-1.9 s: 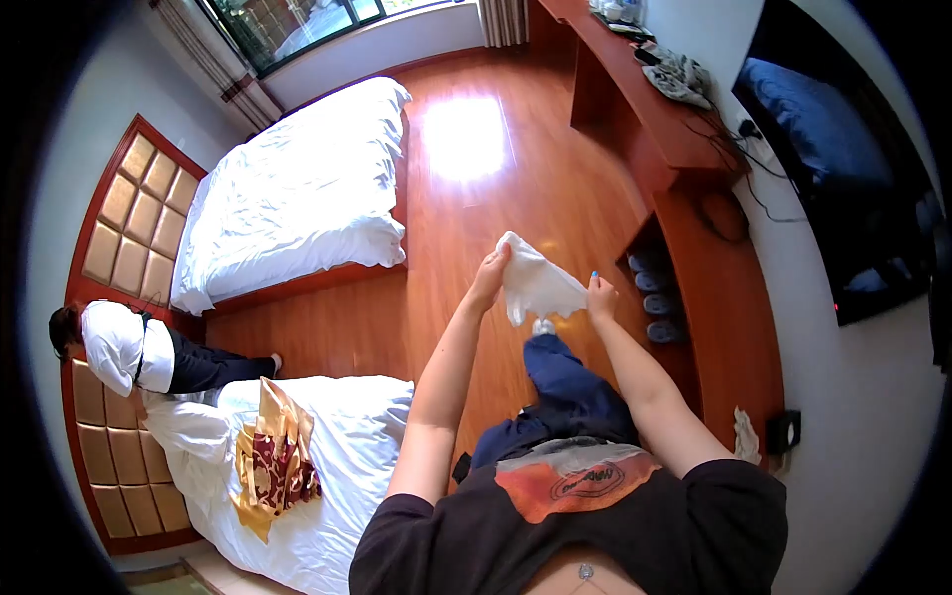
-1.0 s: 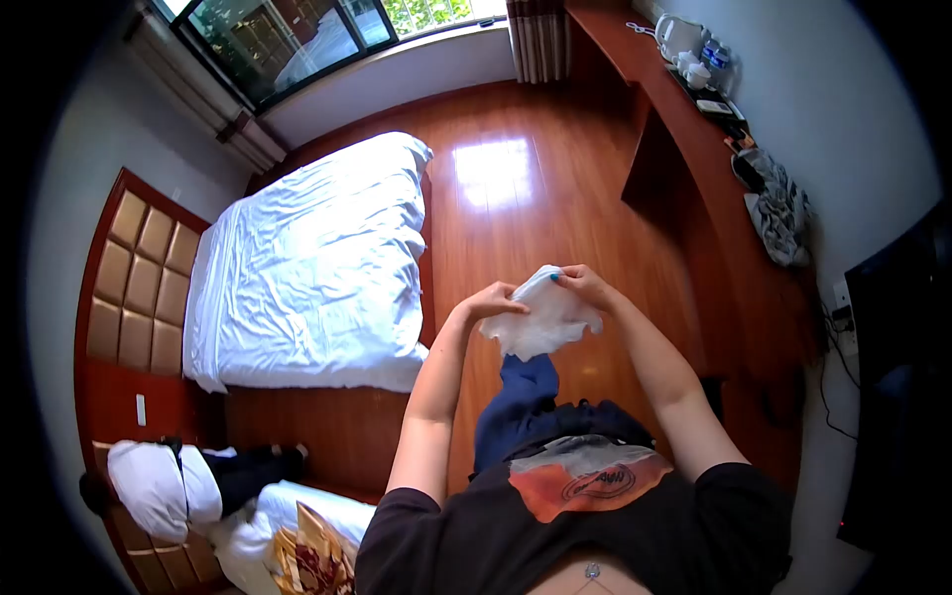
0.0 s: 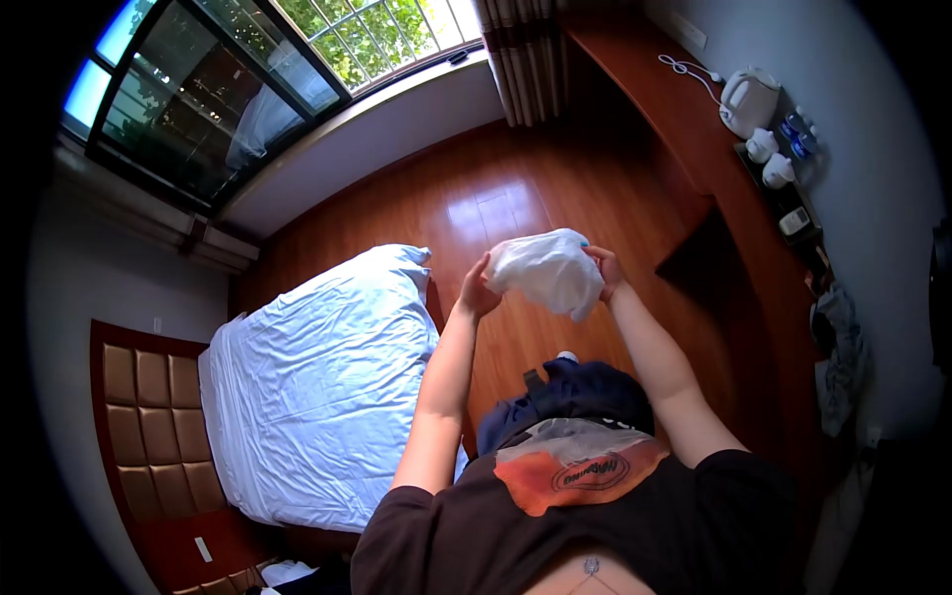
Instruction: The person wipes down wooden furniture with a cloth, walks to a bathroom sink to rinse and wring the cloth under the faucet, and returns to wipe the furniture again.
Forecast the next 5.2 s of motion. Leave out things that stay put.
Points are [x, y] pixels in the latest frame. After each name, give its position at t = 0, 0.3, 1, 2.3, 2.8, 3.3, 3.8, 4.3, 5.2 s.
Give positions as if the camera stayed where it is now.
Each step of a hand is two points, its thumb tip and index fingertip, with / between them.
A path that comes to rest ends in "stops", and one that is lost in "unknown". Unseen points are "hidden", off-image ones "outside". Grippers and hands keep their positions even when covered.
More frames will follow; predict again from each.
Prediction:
white cleaning cloth: [546, 269] [524, 216] [517, 142] [588, 87] [584, 94] [611, 150] [647, 191] [679, 207] [727, 216]
left hand: [485, 253]/[511, 250] [471, 189]/[496, 194] [501, 125]/[509, 121] [581, 68]/[587, 66] [575, 76]/[574, 74] [596, 120]/[605, 125] [659, 175]/[664, 172] [686, 204]/[687, 204] [738, 205]/[747, 207]
right hand: [583, 246]/[565, 249] [568, 195]/[553, 197] [546, 138]/[546, 136] [600, 105]/[605, 106] [603, 111]/[608, 110] [613, 175]/[623, 180] [640, 204]/[645, 208] [671, 210]/[676, 207] [722, 216]/[724, 218]

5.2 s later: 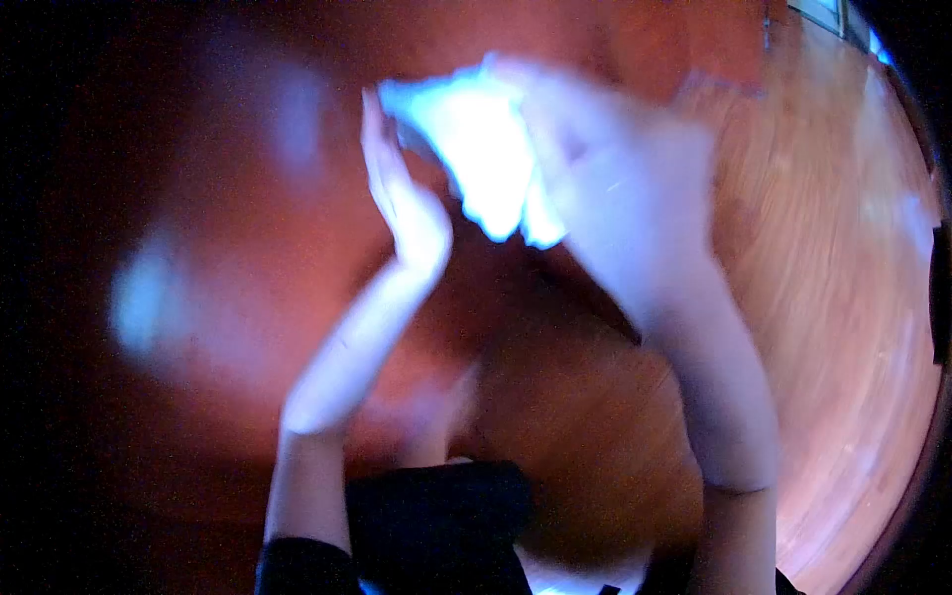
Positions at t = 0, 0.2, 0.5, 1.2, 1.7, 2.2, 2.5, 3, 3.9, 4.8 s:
white cleaning cloth: [479, 146] [484, 124] [404, 167] [217, 241] [205, 123] [253, 153] [235, 125] [244, 97] [202, 141] [342, 94]
left hand: [391, 135]/[386, 101] [358, 40]/[353, 24] [337, 91]/[322, 83] [189, 196]/[208, 167] [129, 81]/[130, 57] [202, 104]/[196, 99] [271, 106]/[263, 110] [269, 115]/[263, 120] [285, 126]/[255, 114] [257, 135]/[262, 125]
right hand: [514, 128]/[525, 114] [479, 88]/[479, 70] [374, 99]/[374, 75] [123, 166]/[94, 144] unknown

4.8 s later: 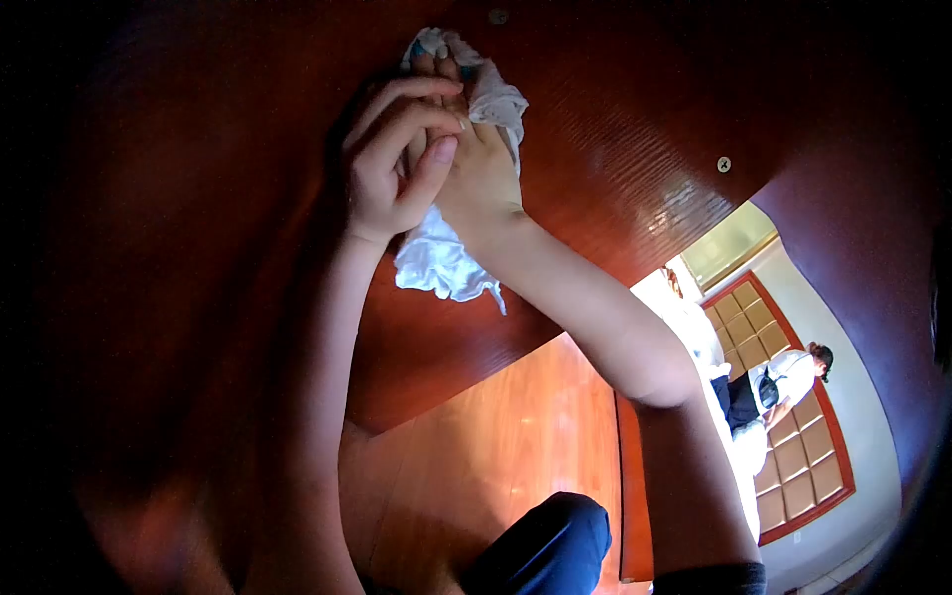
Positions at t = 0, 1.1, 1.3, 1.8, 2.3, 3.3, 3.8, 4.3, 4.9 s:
white cleaning cloth: [461, 167] [530, 209] [485, 271] [673, 213] [569, 249] [573, 199] [449, 258] [579, 162] [428, 208]
left hand: [447, 128]/[448, 120] [475, 138]/[489, 98] [469, 135]/[487, 102] [487, 209]/[517, 174] [477, 225]/[506, 181] [434, 206]/[443, 153] [415, 194]/[409, 155] [417, 223]/[414, 176] [382, 230]/[364, 181]
right hand: [412, 164]/[412, 114] [497, 208]/[506, 140] [456, 272]/[443, 216] [669, 164]/[675, 107] [539, 259]/[546, 196] [528, 155]/[571, 85] [416, 269]/[407, 207] [566, 106]/[583, 40] [392, 210]/[393, 148]

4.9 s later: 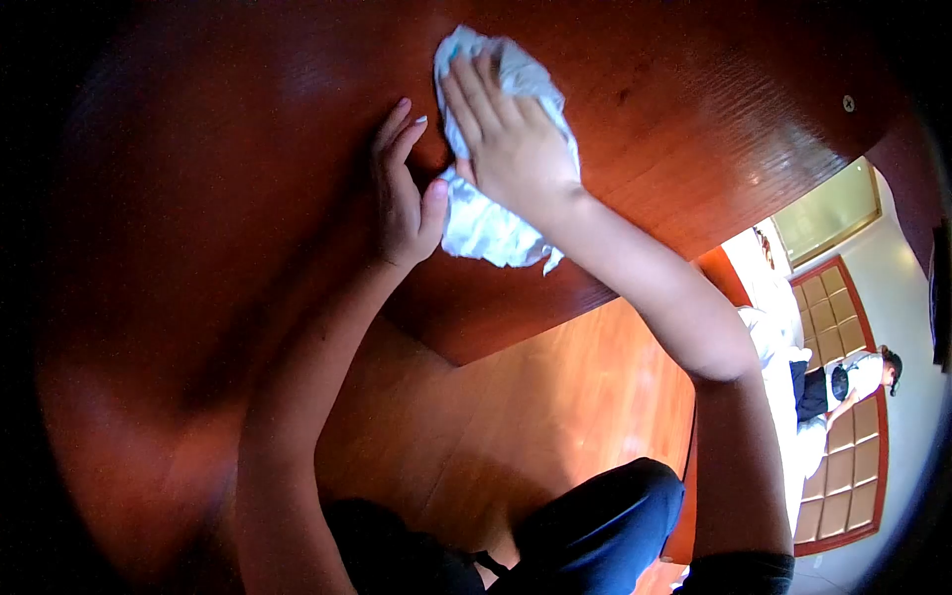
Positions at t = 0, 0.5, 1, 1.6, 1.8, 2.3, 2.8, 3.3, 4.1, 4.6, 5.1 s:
white cleaning cloth: [503, 149] [471, 242] [479, 244] [696, 245] [720, 226] [589, 262] [523, 287] [564, 271] [530, 258] [594, 254] [614, 255]
left hand: [445, 174]/[420, 119] [447, 166]/[436, 117] [448, 158]/[442, 116] [518, 181]/[531, 128] [483, 199]/[493, 119] [479, 197]/[479, 137] [485, 315]/[502, 287] [601, 291]/[609, 235] [545, 298]/[573, 267] [597, 292]/[642, 271] [635, 274]/[675, 245]
right hand: [461, 151]/[455, 80] [446, 242]/[437, 214] [488, 259]/[457, 217] [745, 154]/[776, 104] [779, 143]/[817, 98] [549, 241]/[564, 183] [492, 292]/[505, 239] [682, 292]/[732, 264] [572, 299]/[604, 265] [611, 337]/[670, 323] [595, 322]/[633, 303]

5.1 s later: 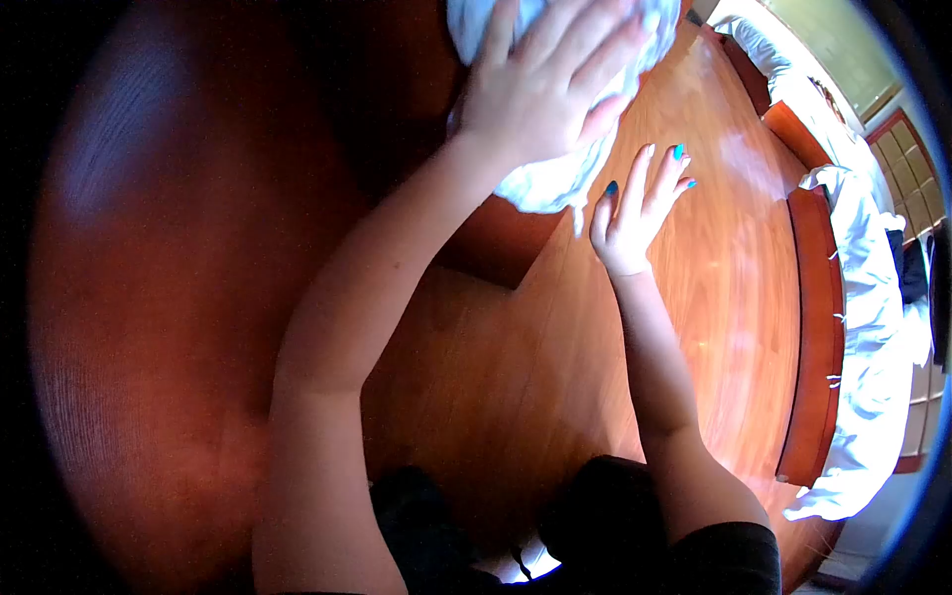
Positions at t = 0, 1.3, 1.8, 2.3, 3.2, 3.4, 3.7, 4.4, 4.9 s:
white cleaning cloth: [558, 82] [415, 105] [423, 166] [406, 97] [417, 217] [422, 173] [541, 61] [455, 237] [485, 233]
left hand: [609, 98]/[632, 34] [454, 133]/[447, 87] [454, 188]/[459, 157] outside [385, 183]/[349, 185] [418, 119]/[358, 126] [627, 22]/outside [483, 216]/[435, 193] [522, 204]/[457, 187]
right hand: [609, 187]/[643, 146] [485, 144]/[493, 90] [516, 147]/[522, 96] [520, 154]/[519, 101] [501, 152]/[509, 96] [501, 162]/[525, 98] [569, 221]/[639, 137] [561, 169]/[532, 121] [552, 171]/[541, 117]

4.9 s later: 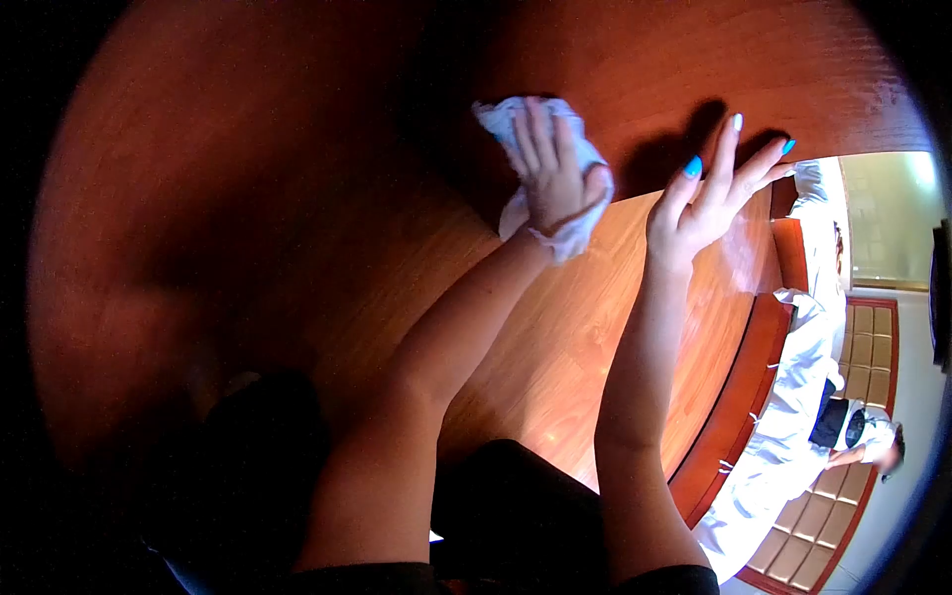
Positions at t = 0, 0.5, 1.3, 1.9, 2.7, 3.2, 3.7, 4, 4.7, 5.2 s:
white cleaning cloth: [550, 167] [657, 154] [543, 189] [566, 144] [535, 76] [501, 29] [424, 132] [444, 109] [504, 10] [486, 102]
left hand: [601, 163]/[556, 107] [720, 181]/[733, 132] [595, 215]/[576, 174] [621, 194]/[632, 130] [477, 54]/[468, 16] [406, 134]/[395, 116] [414, 193]/[410, 184] [412, 214]/[406, 203] [412, 220]/[398, 198] [427, 196]/[411, 175]
right hand: [698, 161]/[729, 114] [766, 224]/[803, 181] [578, 231]/[593, 215] [558, 237]/[589, 218] [488, 77]/[507, 15] [438, 24]/outside [373, 106]/[383, 103] [397, 95]/[392, 67] outside [450, 103]/[441, 88]

